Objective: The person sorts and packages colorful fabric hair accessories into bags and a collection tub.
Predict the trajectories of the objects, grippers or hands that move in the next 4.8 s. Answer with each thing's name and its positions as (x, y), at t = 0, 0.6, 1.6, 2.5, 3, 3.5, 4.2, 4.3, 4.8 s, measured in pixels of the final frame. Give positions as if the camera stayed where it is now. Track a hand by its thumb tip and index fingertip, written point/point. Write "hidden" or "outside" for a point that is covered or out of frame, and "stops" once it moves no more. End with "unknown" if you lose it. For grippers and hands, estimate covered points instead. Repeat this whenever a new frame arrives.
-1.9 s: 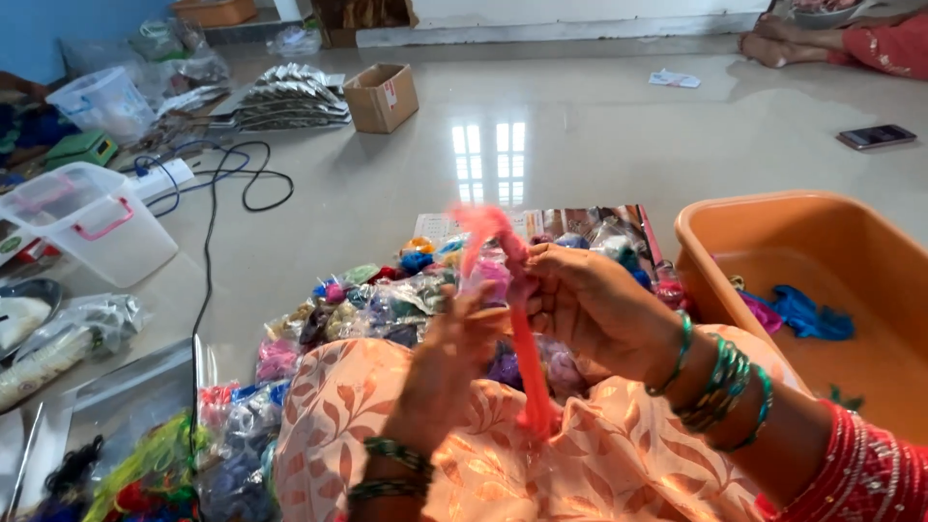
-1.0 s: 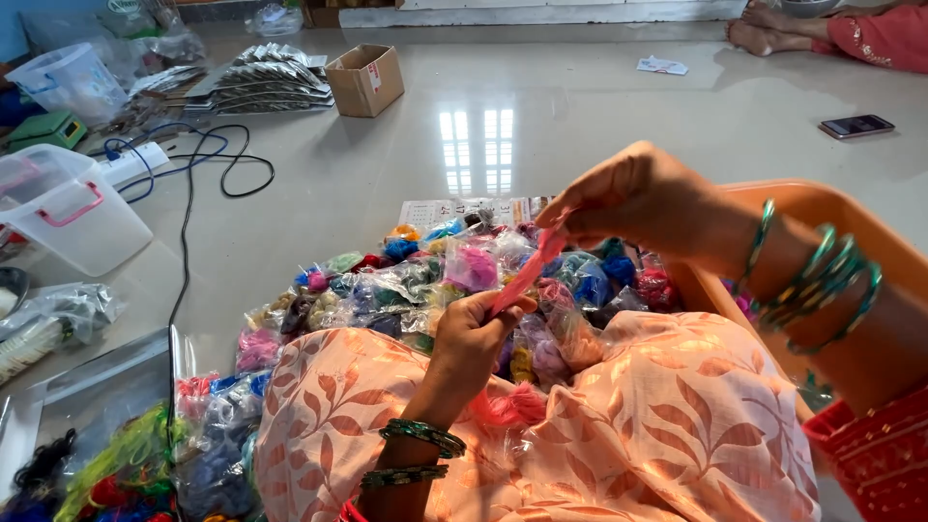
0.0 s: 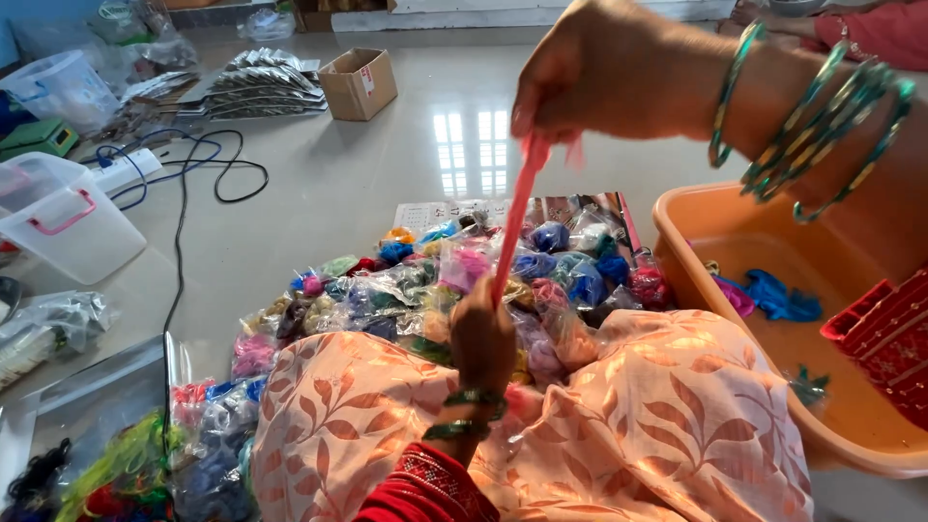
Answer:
pink thread skein: (509, 249) (520, 279) (513, 350) (557, 343) (593, 349) (588, 342) (579, 313) (577, 315) (565, 318)
left hand: (496, 298)/(496, 275) (553, 255)/(561, 258) (486, 292)/(562, 360) (574, 367)/(579, 361) (574, 346)/(587, 340) (564, 337)/(575, 353) (557, 352)/(552, 318) (556, 354)/(561, 333) (588, 365)/(554, 280)
right hand: (534, 144)/(520, 142) (528, 184)/(512, 193) (584, 316)/(574, 303) (601, 372)/(593, 359) (624, 344)/(625, 353) (620, 362)/(600, 333) (711, 270)/(680, 230) (703, 265)/(668, 229) (586, 268)/(551, 257)

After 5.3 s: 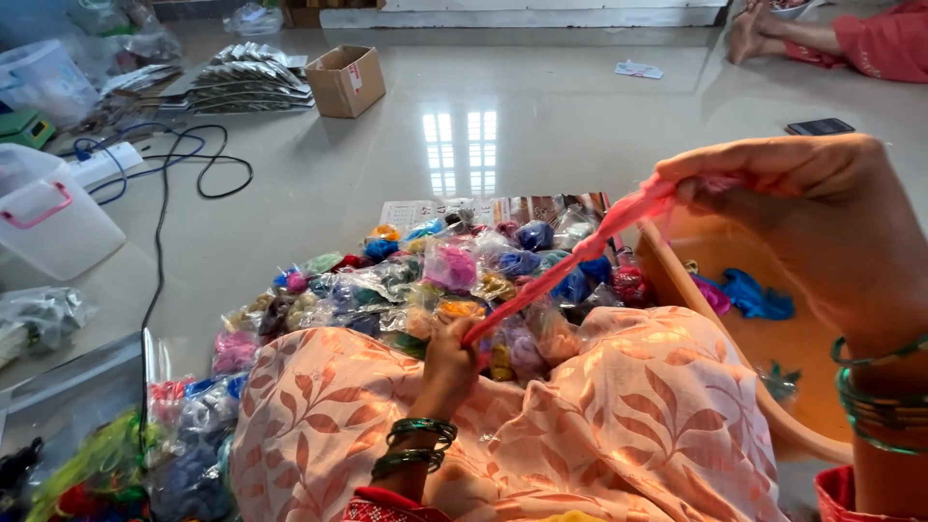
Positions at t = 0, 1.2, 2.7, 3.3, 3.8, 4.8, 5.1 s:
pink thread skein: (566, 264) (557, 334) (599, 355) (574, 367) (567, 364) (635, 276) (608, 311)
left hand: (478, 334)/(490, 332) (448, 287)/(460, 302) (575, 346)/(579, 332) (555, 337)/(564, 362) (544, 323)/(559, 353) (560, 339)/(582, 321) (564, 329)/(583, 286)
right hand: (695, 191)/(667, 168) (762, 366)/(730, 359) (644, 344)/(606, 319) (602, 368)/(587, 306) (601, 377)/(585, 349) (736, 230)/(688, 210) (674, 266)/(618, 265)

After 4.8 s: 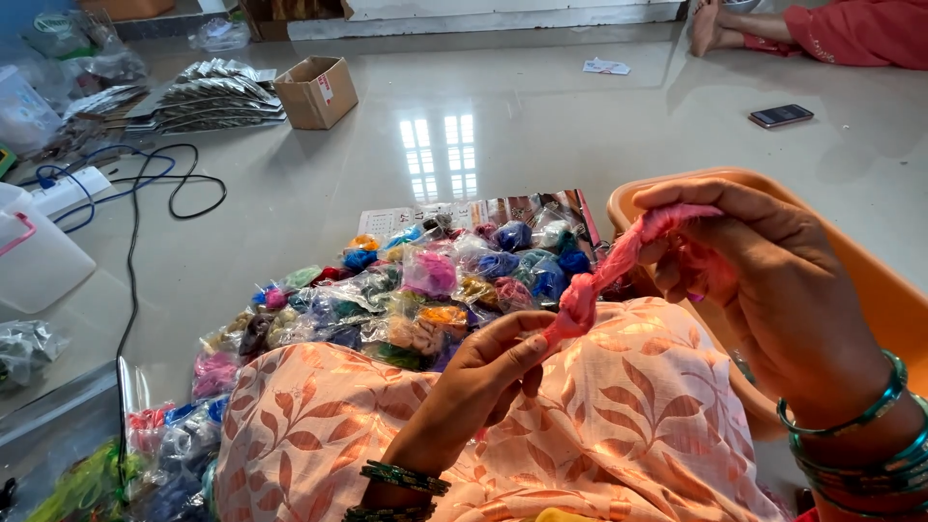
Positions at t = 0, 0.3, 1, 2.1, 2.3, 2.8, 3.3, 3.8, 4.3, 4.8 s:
pink thread skein: (606, 273) (581, 308) (599, 306) (611, 273) (629, 264) (536, 352) (556, 376) (545, 362) (566, 379) (547, 367)
left hand: (537, 339)/(559, 320) (540, 329)/(557, 285) (558, 360)/(558, 342) (558, 356)/(564, 352) (553, 362)/(564, 370) (473, 319)/(503, 339) (537, 361)/(548, 399) (559, 381)/(561, 359) (539, 362)/(558, 378) (528, 348)/(541, 362)
right hand: (697, 222)/(651, 205) (640, 260)/(586, 263) (673, 240)/(622, 231) (721, 215)/(666, 195) (772, 186)/(724, 166) (676, 342)/(626, 328) (581, 362)/(545, 356) (582, 378)/(559, 353) (587, 355)/(568, 328) (557, 387)/(543, 335)

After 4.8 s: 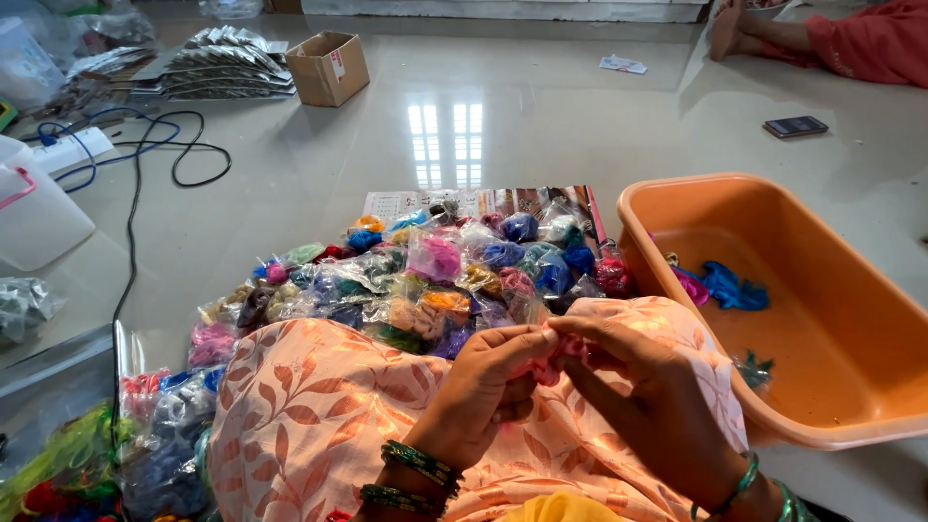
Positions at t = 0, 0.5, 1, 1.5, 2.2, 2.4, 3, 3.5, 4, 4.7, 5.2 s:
pink thread skein: (558, 355) (561, 361) (648, 372) (605, 371) (519, 413) (525, 407) (538, 393) (565, 381) (567, 386) (578, 375) (587, 374)
small clear plastic bag: hidden hidden hidden hidden (514, 439) (523, 433) (552, 430) (566, 414) (586, 433) hidden hidden
left hand: (541, 335)/(553, 350) (555, 361)/(571, 342) (498, 370)/(491, 344) (475, 388)/(471, 379) (501, 396)/(509, 365) (503, 399)/(517, 365) (530, 381)/(543, 354) (544, 381)/(557, 334) (558, 381)/(565, 340) (567, 389)/(571, 359) (563, 386)/(571, 338)
right hand: (567, 375)/(556, 323) (588, 336)/(556, 318) (650, 349)/(638, 331) (601, 402)/(594, 365) (519, 401)/(497, 395) (519, 393)/(506, 395) (538, 377)/(520, 379) (555, 371)/(540, 365) (572, 383)/(557, 358) (574, 363)/(585, 350) (572, 382)/(584, 352)

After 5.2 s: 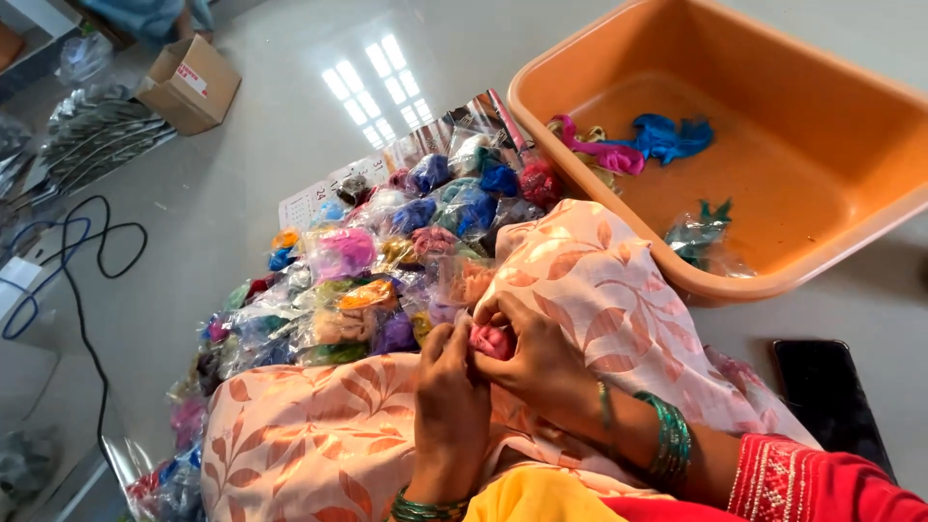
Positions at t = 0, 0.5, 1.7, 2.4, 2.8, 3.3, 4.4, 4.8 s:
pink thread skein: (490, 342) (478, 365) (476, 359) (494, 341) (489, 323) (486, 321) (449, 320) (444, 332)
left hand: (474, 362)/(462, 311) (473, 363)/(470, 317) (478, 368)/(467, 315) (481, 358)/(478, 307) (481, 353)/(465, 318) (480, 354)/(464, 315) (464, 357)/(457, 317) (454, 356)/(447, 316)
right hand: (472, 359)/(479, 321) (472, 382)/(463, 365) (467, 374)/(465, 351) (475, 343)/(483, 312) (479, 331)/(478, 305) (475, 322)/(486, 303) (471, 387)/(456, 352) (481, 368)/(453, 333)

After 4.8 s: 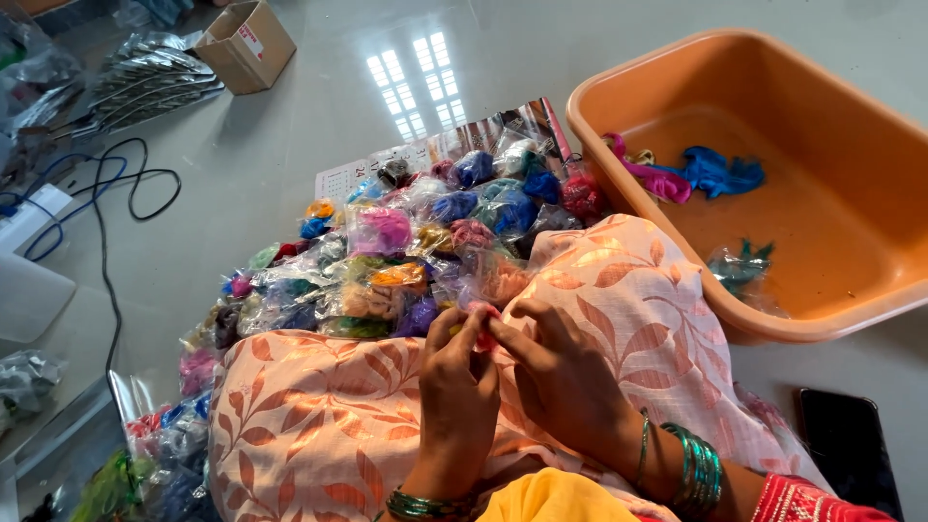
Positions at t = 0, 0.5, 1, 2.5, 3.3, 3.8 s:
pink thread skein: (481, 322) (486, 332) (475, 327) (428, 316) (441, 282) (442, 299)
small clear plastic bag: hidden hidden hidden (424, 317) (452, 290) (449, 304)
left hand: (487, 348)/(486, 307) (484, 351)/(485, 312) (470, 351)/(477, 309) (379, 278)/(384, 266) (415, 278)/(433, 270) (440, 290)/(445, 288)
right hand: (514, 364)/(493, 324) (510, 367)/(491, 338) (487, 368)/(478, 339) (427, 321)/(411, 290) (447, 266)/(440, 265) (437, 289)/(430, 284)

